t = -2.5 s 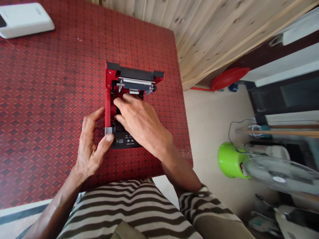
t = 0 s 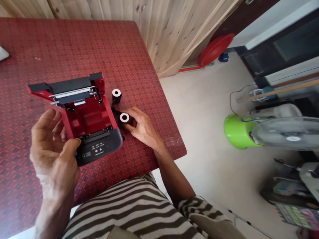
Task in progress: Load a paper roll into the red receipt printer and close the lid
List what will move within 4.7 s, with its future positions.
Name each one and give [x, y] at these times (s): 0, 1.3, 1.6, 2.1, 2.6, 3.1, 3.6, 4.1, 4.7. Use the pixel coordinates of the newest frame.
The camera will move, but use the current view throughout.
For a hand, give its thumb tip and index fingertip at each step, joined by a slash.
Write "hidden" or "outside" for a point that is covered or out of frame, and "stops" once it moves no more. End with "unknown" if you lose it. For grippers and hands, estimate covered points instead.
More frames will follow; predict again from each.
black paper roll with white end: [124, 119] [116, 143] [106, 147] [79, 147] [88, 124] [91, 125] [78, 131] [81, 127] hidden
left hand: [83, 139]/[58, 110] [94, 186]/[62, 139] [89, 162]/[86, 150] [66, 179]/[71, 181] [69, 169]/[67, 168] [68, 162]/[67, 158] [51, 158]/[48, 152] [13, 103]/[28, 94] [69, 123]/[60, 97]
right hand: [126, 124]/[120, 117] [110, 154]/[103, 139] [100, 156]/[97, 146] [71, 171]/[85, 143] [89, 129]/[87, 125] [95, 123]/[97, 126] [74, 148]/[74, 135] [89, 142]/[81, 145] [97, 145]/[92, 147]

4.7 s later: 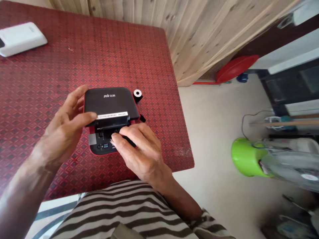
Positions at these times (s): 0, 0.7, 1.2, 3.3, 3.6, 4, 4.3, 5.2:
black paper roll with white end: hidden hidden hidden [104, 117] [122, 114] [162, 106] [145, 124] [144, 125]
left hand: [96, 111]/[90, 85] [104, 123]/[94, 95] [89, 126]/[92, 112] [97, 109]/[91, 92] stops
right hand: [119, 138]/[113, 138] [118, 137]/[114, 139] [131, 137]/[130, 133] [108, 112]/[107, 115] unknown

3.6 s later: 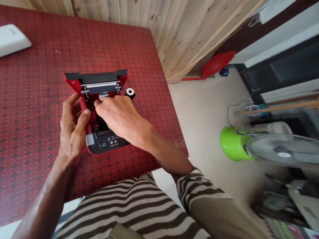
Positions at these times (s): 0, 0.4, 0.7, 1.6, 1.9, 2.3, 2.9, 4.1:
black paper roll with white end: [130, 94] [130, 94] [130, 94] [130, 94] [131, 85] [147, 72] [127, 108] [135, 111]
black paper roll with white end: [117, 112] [156, 100] [141, 120] stops
left hand: [92, 111]/[82, 93] [92, 110]/[81, 94] [90, 112]/[81, 95] [90, 112]/[82, 96] [89, 111]/[84, 97] [90, 110]/[84, 98] [120, 135]/[101, 103] unknown

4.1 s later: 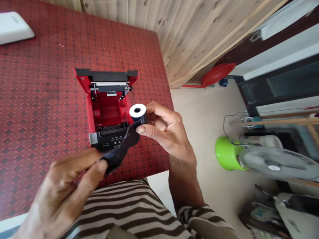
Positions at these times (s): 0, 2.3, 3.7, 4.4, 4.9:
red receipt printer with black lid: [109, 113] [109, 113] [113, 117] stops
black paper roll with white end: [138, 115] [113, 111] hidden hidden hidden
right hand: [132, 131]/[136, 118] [117, 128]/[111, 130] [123, 135]/[115, 135] [145, 131]/[142, 128] [143, 131]/[140, 128]

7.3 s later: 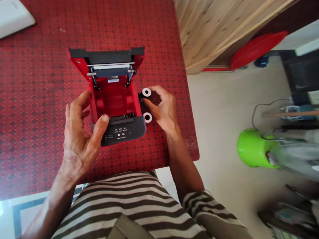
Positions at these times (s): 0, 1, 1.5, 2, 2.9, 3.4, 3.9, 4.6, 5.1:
black paper roll with white end: [147, 118] [171, 118] [146, 127] [119, 101] [108, 104] [105, 104] [107, 105] [106, 99] [114, 99]
left hand: [109, 119]/[92, 92] [107, 125]/[85, 95] [120, 136]/[121, 128] unknown
right hand: [141, 98]/[143, 93] [160, 129]/[159, 115] [138, 148]/[143, 125] [118, 113]/[121, 99] [114, 101]/[111, 103] [108, 106]/[105, 105] [112, 108]/[112, 116] [110, 103]/[108, 101] [123, 103]/[121, 107]

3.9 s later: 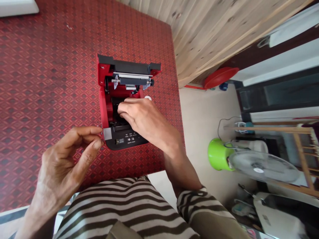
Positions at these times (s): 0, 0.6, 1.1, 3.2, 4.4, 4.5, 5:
black paper roll with white end: [119, 110] [128, 106] [130, 105] [130, 112] [132, 112] [133, 112] hidden
left hand: [100, 143]/[98, 132] [130, 117]/[128, 117] [128, 115]/[129, 115] [100, 115]/[93, 99] [130, 94]/[116, 29] [130, 94]/[116, 29] [116, 131]/[139, 107]
right hand: [120, 113]/[119, 120] [136, 110]/[134, 108] [141, 110]/[138, 114] [144, 140]/[141, 134] [147, 140]/[144, 135] [148, 139]/[144, 135] [148, 138]/[141, 134]

